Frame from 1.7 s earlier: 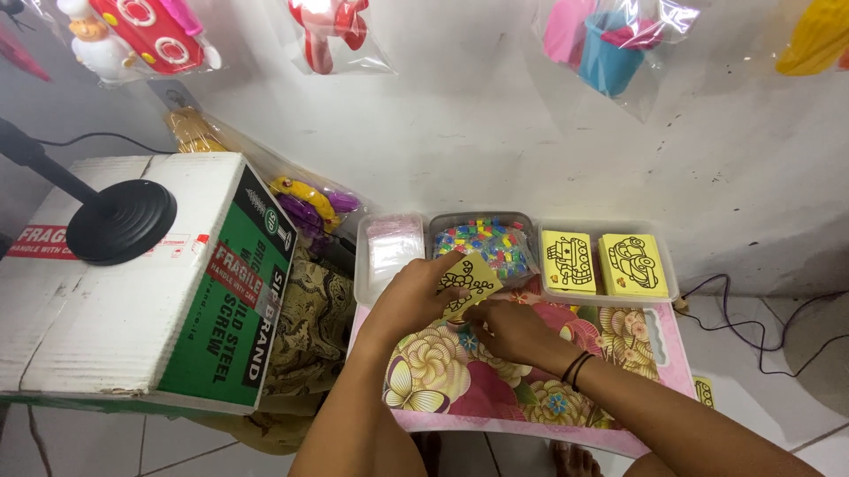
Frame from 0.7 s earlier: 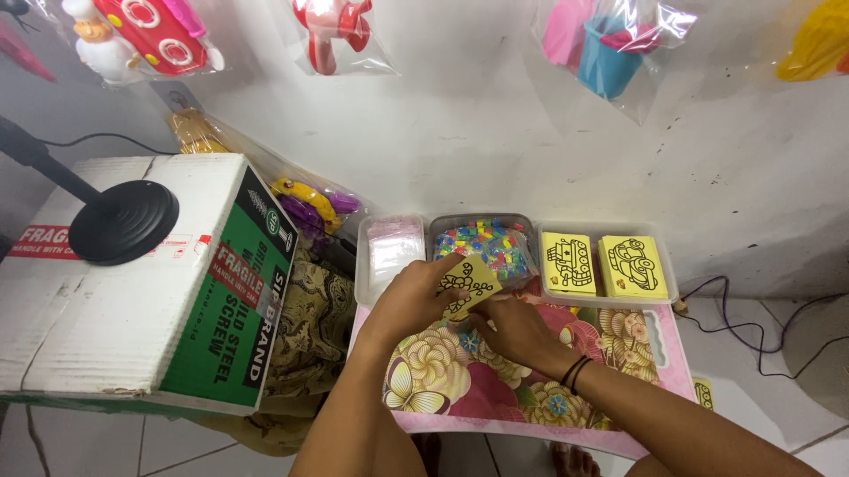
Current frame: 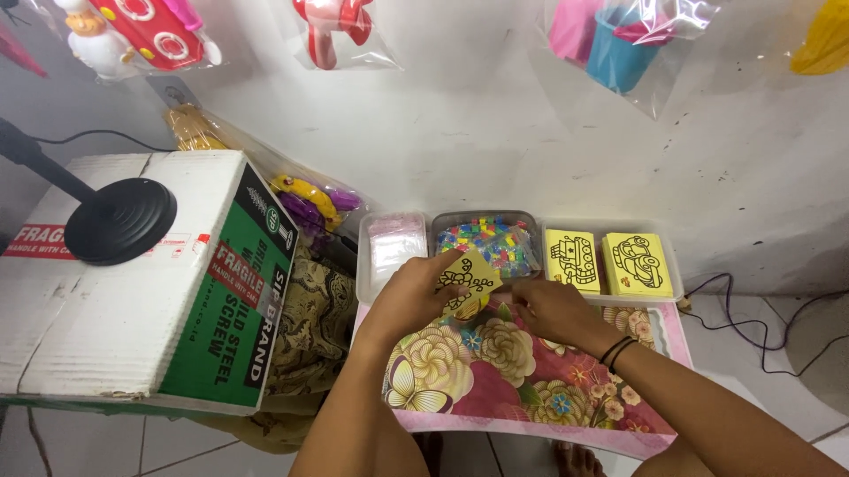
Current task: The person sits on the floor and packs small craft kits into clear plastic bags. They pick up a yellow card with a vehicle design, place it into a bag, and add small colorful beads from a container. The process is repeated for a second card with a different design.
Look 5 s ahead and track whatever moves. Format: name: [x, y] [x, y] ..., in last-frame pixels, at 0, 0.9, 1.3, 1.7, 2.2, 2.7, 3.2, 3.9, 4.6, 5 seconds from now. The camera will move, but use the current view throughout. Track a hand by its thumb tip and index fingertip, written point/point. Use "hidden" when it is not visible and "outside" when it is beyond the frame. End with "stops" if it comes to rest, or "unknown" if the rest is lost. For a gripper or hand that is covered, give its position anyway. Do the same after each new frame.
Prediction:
yellow card with flower drawing: [468, 282] [466, 284] [472, 299] [487, 315] [491, 322] [494, 324] [491, 319] stops
clear plastic bag: [484, 277] [481, 280] [498, 286] [510, 301] stops
left hand: [461, 292]/[464, 259] [463, 297]/[462, 262] [470, 311]/[472, 273] [493, 325]/[497, 291] [495, 347]/[503, 300] [501, 337]/[504, 301] [502, 333]/[505, 300] [497, 339]/[501, 296] stops
right hand: [518, 309]/[518, 307] [512, 310]/[508, 307] [564, 255]/[559, 251] [563, 280]/[554, 275] [542, 304]/[538, 296] [541, 308]/[533, 303] [537, 311]/[531, 305] [544, 310]/[538, 304] [537, 314]/[528, 309] [541, 314]/[529, 311]

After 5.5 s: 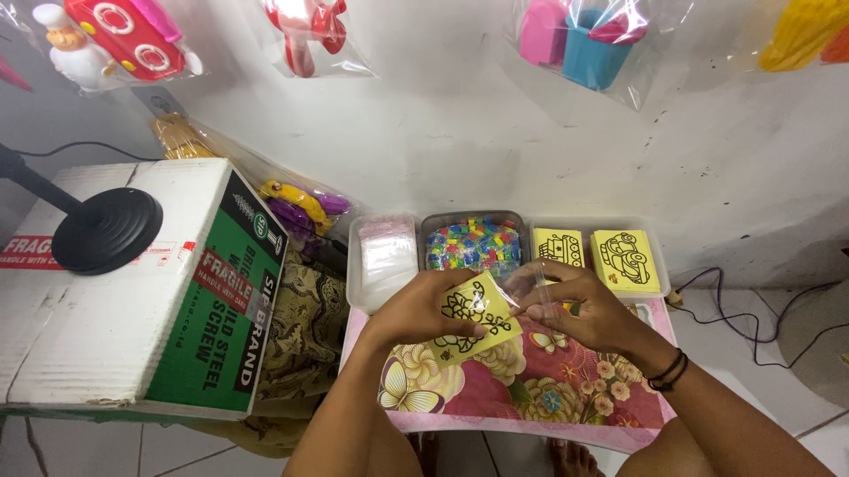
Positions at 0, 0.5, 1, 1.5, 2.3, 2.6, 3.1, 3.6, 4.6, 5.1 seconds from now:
yellow card with flower drawing: [474, 317] [472, 313] [471, 308] [470, 302] [471, 300] [475, 298] [475, 286] [391, 234] [462, 290] [460, 294]
clear plastic bag: [495, 305] [490, 298] [488, 293] [488, 288] [487, 287] [491, 283] [489, 270] [383, 211] [481, 279] [480, 282]
left hand: [481, 332]/[483, 291] [482, 330]/[484, 290] [477, 315]/[473, 281] [482, 315]/[477, 278] [483, 313]/[477, 273] [481, 313]/[475, 265] [474, 321]/[470, 247] [418, 238]/[378, 204] [455, 320]/[467, 263] [451, 324]/[463, 267]
right hand: [528, 306]/[514, 312] [522, 316]/[511, 304] [521, 314]/[507, 303] [519, 320]/[505, 309] [537, 276]/[505, 276] [540, 269]/[505, 268] [546, 271]/[509, 251] [521, 287]/[510, 263] [504, 295]/[507, 275] [509, 280]/[505, 256]

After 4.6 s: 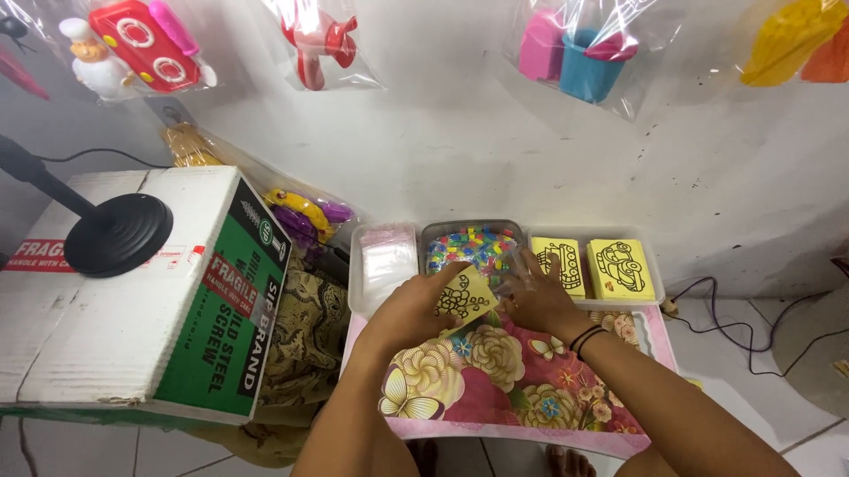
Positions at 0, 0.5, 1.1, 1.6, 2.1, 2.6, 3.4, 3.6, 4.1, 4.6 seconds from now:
yellow card with flower drawing: [463, 297] [461, 301] [467, 317] [481, 335] [487, 350] [488, 356] [486, 358] [495, 356] [484, 284] [482, 284]
clear plastic bag: [482, 286] [480, 289] [490, 307] [502, 325] [508, 338] [509, 343] [509, 345] [515, 343] [483, 264] [481, 265]
small bunch of colorful beads: hidden hidden [531, 291] [507, 321] [495, 331] [493, 339] [495, 338] [499, 339] [477, 301] [471, 297]
left hand: [456, 325]/[468, 270] [452, 330]/[464, 274] [457, 352]/[477, 283] [469, 368]/[491, 290] [489, 376]/[500, 313] [493, 346]/[502, 316] [491, 349]/[497, 324] [499, 346]/[505, 322] [477, 283]/[466, 247] [492, 298]/[448, 227]
right hand: [503, 303]/[506, 284] [508, 289]/[504, 265] [540, 289]/[528, 276] [519, 322]/[516, 280] [504, 337]/[516, 324] [501, 336]/[522, 331] [506, 340]/[506, 332] [507, 339]/[504, 328] [522, 293]/[511, 288] [526, 301]/[512, 289]

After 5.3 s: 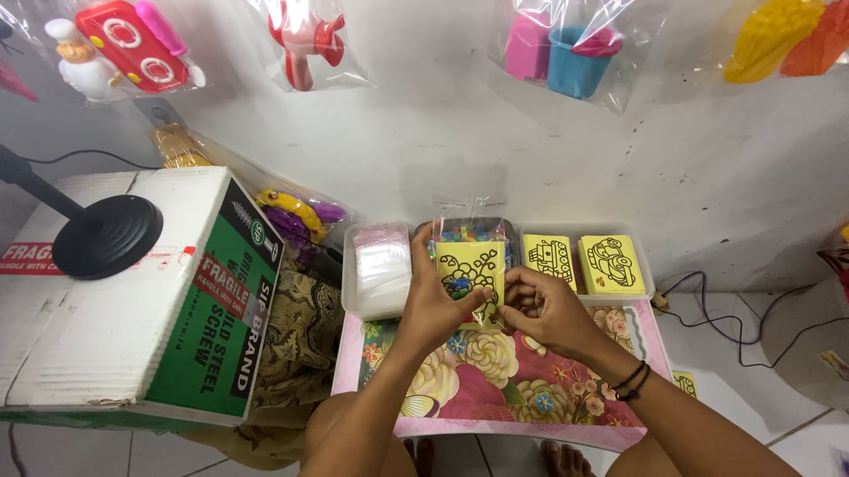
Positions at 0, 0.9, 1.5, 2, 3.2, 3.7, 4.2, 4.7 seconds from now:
yellow card with flower drawing: [471, 282] [473, 283] [477, 289] [477, 290] [488, 303] [496, 286] [493, 285] [504, 319]
clear plastic bag: [471, 264] [471, 265] [478, 270] [479, 270] [488, 296] [494, 280] [493, 281] [504, 317]
small bunch of colorful beads: [462, 293] [465, 294] [469, 298] [469, 298] [480, 316] [486, 294] [491, 314] [496, 334]
left hand: [495, 292]/[440, 216] [499, 291]/[439, 217] [502, 298]/[448, 226] [506, 300]/[445, 229] [453, 264]/[425, 227] [466, 271]/[469, 263] [460, 273]/[465, 271] [470, 280]/[473, 278]
right hand: [503, 309]/[498, 289] [502, 310]/[499, 253] [510, 300]/[507, 263] [513, 303]/[513, 259] [514, 290]/[505, 248] [520, 283]/[512, 253] [523, 282]/[515, 273] [532, 266]/[526, 287]

